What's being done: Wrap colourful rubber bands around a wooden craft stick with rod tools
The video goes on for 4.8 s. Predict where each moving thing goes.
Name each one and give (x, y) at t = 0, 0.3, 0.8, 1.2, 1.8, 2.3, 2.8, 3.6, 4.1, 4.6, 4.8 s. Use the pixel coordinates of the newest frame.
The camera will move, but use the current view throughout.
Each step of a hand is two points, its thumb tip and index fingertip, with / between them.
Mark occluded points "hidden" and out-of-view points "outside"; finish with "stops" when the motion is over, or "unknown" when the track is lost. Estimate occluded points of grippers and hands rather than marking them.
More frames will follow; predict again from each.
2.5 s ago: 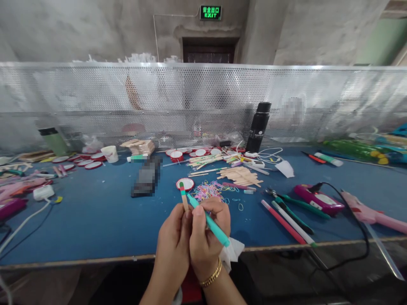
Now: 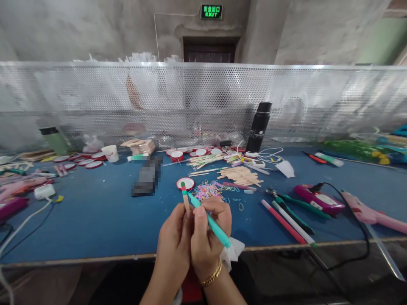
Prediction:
wooden craft stick with coloured stripes: (185, 197) (185, 197) (185, 197) (186, 197) (186, 198) (186, 198) (186, 198) (187, 202) (194, 200) (198, 194) (196, 194)
teal marker pen: (209, 220) (209, 220) (210, 220) (209, 221) (208, 220) (208, 221) (208, 222) (210, 214) (214, 216) (218, 209) (215, 208)
left hand: (192, 210)/(195, 222) (192, 209)/(195, 221) (192, 210)/(196, 220) (194, 210)/(195, 224) (193, 210)/(195, 222) (194, 210)/(195, 223) (195, 211)/(194, 226) (192, 212)/(198, 226) (194, 213)/(199, 227) (184, 205)/(188, 202) (167, 196)/(176, 190)
right hand: (203, 208)/(200, 212) (202, 207)/(200, 211) (203, 208)/(200, 212) (201, 209)/(199, 213) (200, 208)/(198, 213) (201, 208)/(199, 212) (200, 209)/(198, 212) (199, 205)/(197, 199) (197, 205)/(203, 201) (201, 197)/(207, 196) (201, 197)/(204, 196)

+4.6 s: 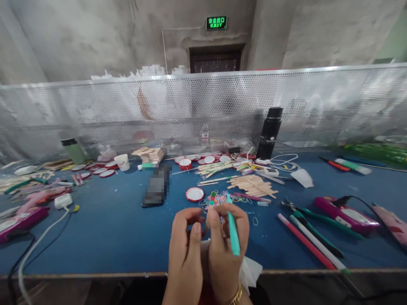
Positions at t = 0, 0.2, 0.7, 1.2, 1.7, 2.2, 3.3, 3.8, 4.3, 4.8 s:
wooden craft stick with coloured stripes: (210, 208) (208, 209) (205, 196) (212, 197) (212, 196) (210, 198) (200, 204) stops
teal marker pen: (233, 226) (229, 226) (223, 212) (233, 214) (230, 212) (241, 223) (236, 227) (234, 227) (230, 231) (231, 230)
left hand: (196, 221)/(200, 216) (179, 213)/(188, 205) (200, 202)/(203, 219) (214, 206)/(222, 220) (218, 206)/(223, 215) (217, 208)/(222, 217) (206, 217)/(212, 229) (209, 215)/(213, 227) stops
right hand: (213, 213)/(220, 210) (213, 212)/(217, 211) (209, 200)/(215, 199) (216, 203)/(221, 201) (220, 199)/(222, 198) (237, 212)/(235, 202) (232, 212)/(228, 217) (226, 214)/(226, 214) (221, 218)/(220, 224) (223, 217)/(221, 221)

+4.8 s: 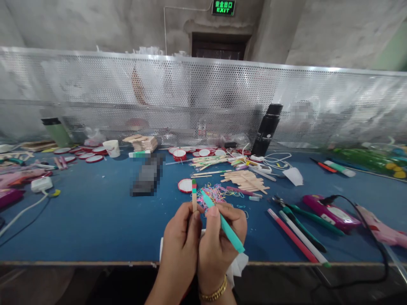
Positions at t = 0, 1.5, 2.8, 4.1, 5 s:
teal marker pen: (223, 222) (221, 221) (227, 216) (225, 215) (221, 213)
right hand: (215, 209)/(213, 212) (214, 209)/(213, 212) (221, 206)/(215, 201) (211, 205)/(217, 198) (203, 205)/(211, 197)

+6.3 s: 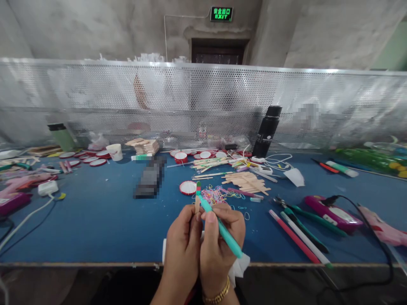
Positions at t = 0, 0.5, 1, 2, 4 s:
teal marker pen: (220, 226) (221, 224) (223, 227) (224, 216) (255, 196)
left hand: (204, 212)/(205, 224) (204, 211)/(206, 223) (202, 210)/(206, 222) (205, 212)/(210, 223) (206, 203)/(201, 200)
right hand: (212, 213)/(212, 216) (217, 213)/(215, 215) (218, 213)/(214, 213) (205, 205)/(214, 201) (253, 199)/(243, 192)

